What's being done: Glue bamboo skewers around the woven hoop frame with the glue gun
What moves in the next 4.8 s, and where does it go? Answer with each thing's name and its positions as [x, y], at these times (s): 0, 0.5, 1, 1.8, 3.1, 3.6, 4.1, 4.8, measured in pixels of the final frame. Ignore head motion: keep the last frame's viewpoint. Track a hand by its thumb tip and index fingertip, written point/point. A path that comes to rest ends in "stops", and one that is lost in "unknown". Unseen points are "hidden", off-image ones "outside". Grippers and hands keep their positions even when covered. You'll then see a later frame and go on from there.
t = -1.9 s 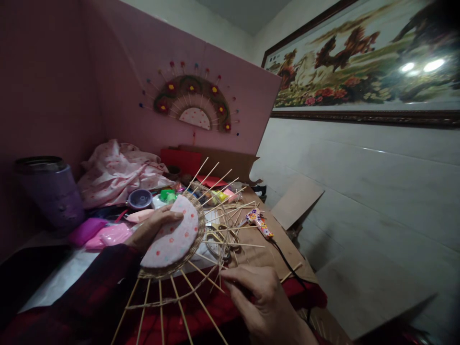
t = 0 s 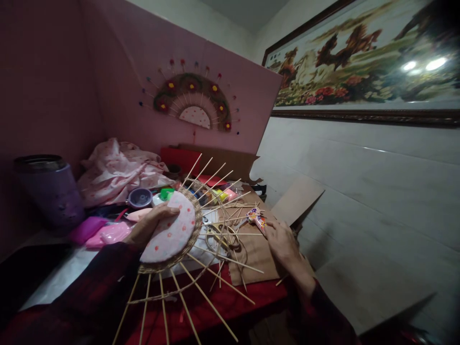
floral patterned glue gun: [257, 218] [258, 218] [259, 225] [264, 251] [256, 248] [257, 248] [263, 246] [276, 213]
right hand: [266, 226]/[265, 226] [261, 220]/[261, 215] unknown

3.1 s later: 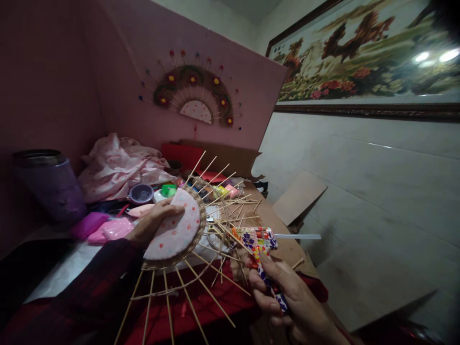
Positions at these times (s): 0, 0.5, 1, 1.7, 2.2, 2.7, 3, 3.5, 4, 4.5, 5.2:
floral patterned glue gun: [259, 245] [260, 245] [266, 243] [278, 210] [261, 221] stops
right hand: [261, 252]/[250, 268] [262, 250]/[250, 267] [271, 249]/[259, 272] [277, 214]/[275, 217] [269, 224]/[263, 219] [224, 253]/[218, 240] [224, 254]/[219, 240] [231, 244]/[229, 247] [227, 238]/[227, 244] stops

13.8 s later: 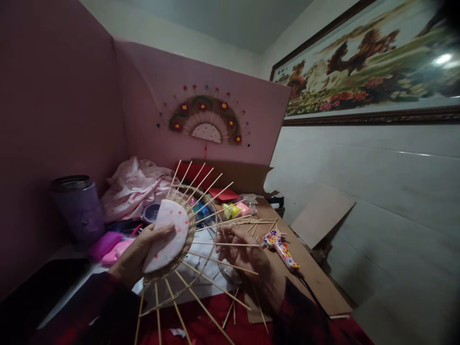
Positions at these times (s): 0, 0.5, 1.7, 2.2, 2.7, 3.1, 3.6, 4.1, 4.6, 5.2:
semicircular woven frame with dotted center and bamboo spokes: [172, 239] [170, 239] [161, 236] [179, 249] [183, 254] stops
left hand: [179, 231]/[179, 226] [177, 230]/[179, 225] [169, 227]/[171, 224] [187, 237]/[184, 235] [192, 242]/[190, 237] [194, 242]/[191, 238] [193, 242]/[190, 237] stops
right hand: [230, 226]/[220, 231] [223, 237]/[225, 234] [237, 226]/[238, 232] [232, 219]/[231, 223] [230, 226]/[231, 229] [233, 228]/[232, 231] [233, 226]/[234, 230] [232, 225]/[232, 230] [230, 224]/[232, 229] [235, 231]/[226, 222]

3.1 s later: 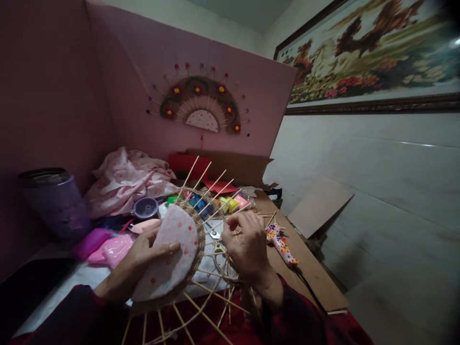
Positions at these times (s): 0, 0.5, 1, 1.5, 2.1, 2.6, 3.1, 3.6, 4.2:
right hand: [229, 225]/[228, 229] [229, 224]/[230, 228] [228, 223]/[228, 228] [226, 222]/[228, 227] [232, 229]/[221, 220] [230, 228]/[218, 218] [231, 226]/[220, 218] [235, 226]/[222, 218] [232, 224]/[227, 223]

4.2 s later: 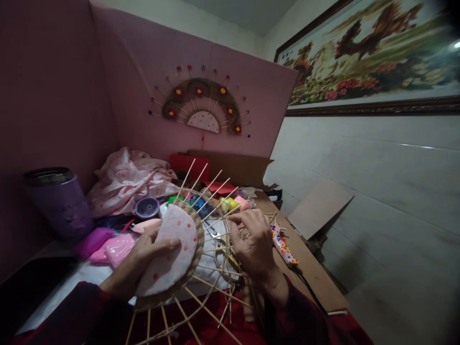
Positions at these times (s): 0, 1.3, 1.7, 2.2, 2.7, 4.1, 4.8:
semicircular woven frame with dotted center and bamboo spokes: [175, 252] [174, 249] [173, 249] [169, 246] [170, 246] [158, 238] [161, 240]
left hand: [185, 240]/[185, 232] [183, 235]/[183, 228] [183, 236]/[182, 228] [178, 234]/[181, 225] [180, 235]/[181, 226] [162, 227]/[170, 219] [165, 230]/[171, 222]
right hand: [234, 224]/[228, 222] [232, 226]/[224, 222] [234, 229]/[225, 223] [231, 231]/[221, 224] [233, 230]/[221, 224] [217, 236]/[214, 228] [221, 238]/[219, 234]

